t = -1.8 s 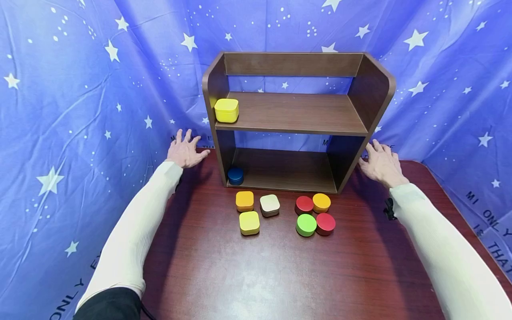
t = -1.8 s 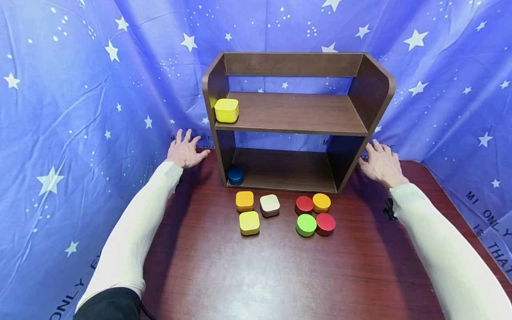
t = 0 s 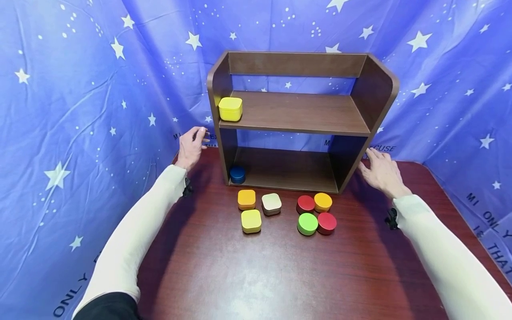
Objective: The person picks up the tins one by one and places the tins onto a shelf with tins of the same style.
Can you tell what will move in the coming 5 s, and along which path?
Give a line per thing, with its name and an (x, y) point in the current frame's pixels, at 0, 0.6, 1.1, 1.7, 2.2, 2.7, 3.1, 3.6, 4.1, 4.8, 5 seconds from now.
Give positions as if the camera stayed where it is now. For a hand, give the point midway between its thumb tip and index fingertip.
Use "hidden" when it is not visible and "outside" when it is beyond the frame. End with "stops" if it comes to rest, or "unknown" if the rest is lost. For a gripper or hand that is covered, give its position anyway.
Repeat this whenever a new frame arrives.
gold square tin: (271, 204) (271, 204) (271, 204) (271, 204) (271, 204) (271, 204) (270, 203) (270, 203) (268, 202) (268, 186) (268, 175)
left hand: (209, 129) (228, 136) stops
right hand: (367, 155) (365, 163) (363, 174) (330, 181) (292, 193) (278, 202) (276, 204) (274, 205) (273, 205) (272, 188) (272, 178)

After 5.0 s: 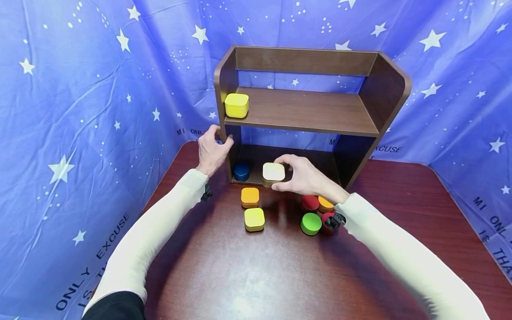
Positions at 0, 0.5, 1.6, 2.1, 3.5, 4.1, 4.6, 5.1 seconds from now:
gold square tin: (274, 174) (276, 147) (269, 111) stops
right hand: (277, 177) (280, 150) (274, 113) (272, 110) (295, 126) (288, 162) (274, 194) (266, 213)

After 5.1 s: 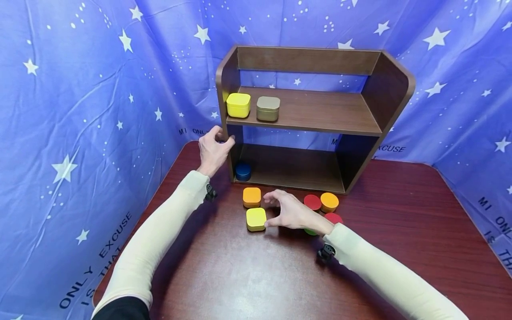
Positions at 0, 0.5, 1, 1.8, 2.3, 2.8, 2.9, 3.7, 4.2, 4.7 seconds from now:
yellow square tin: (256, 220) (256, 220) (256, 219) (256, 220) (256, 219) (261, 209) (262, 207) (283, 160) (294, 132) (303, 112)
right hand: (268, 212) (265, 218) (263, 221) (262, 221) (262, 222) (266, 212) (268, 209) (290, 162) (302, 133) (310, 114)

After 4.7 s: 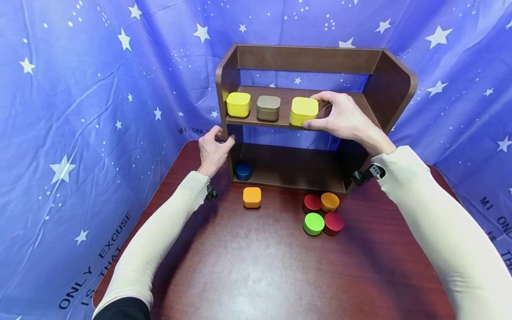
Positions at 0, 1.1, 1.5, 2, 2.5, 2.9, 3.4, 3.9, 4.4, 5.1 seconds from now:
right hand: (311, 113) (308, 113) (308, 112) (318, 112) (311, 148) (286, 174) (265, 193) (258, 196) stops

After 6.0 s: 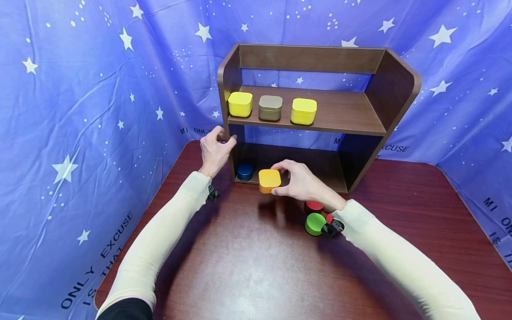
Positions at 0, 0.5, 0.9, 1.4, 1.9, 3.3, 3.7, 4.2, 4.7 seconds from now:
orange square tin: (270, 180) (294, 159) (315, 142) (340, 123) (342, 115) stops
right hand: (276, 182) (301, 159) (322, 141) (346, 122) (349, 113) (353, 109) (359, 115) (365, 134) (360, 165)

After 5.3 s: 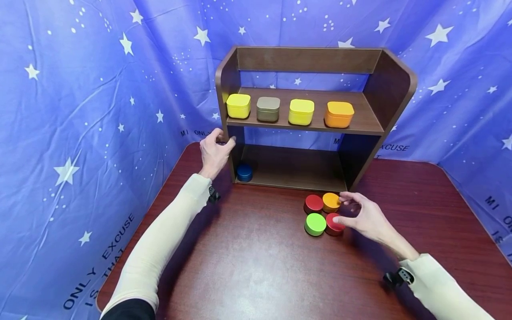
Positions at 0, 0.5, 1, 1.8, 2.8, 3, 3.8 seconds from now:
red round tin: (335, 224) (335, 224) (336, 223) (337, 223) (321, 203) (315, 200) (284, 181)
right hand: (342, 208) (340, 217) (337, 223) (338, 225) (324, 205) (318, 202) (287, 182)

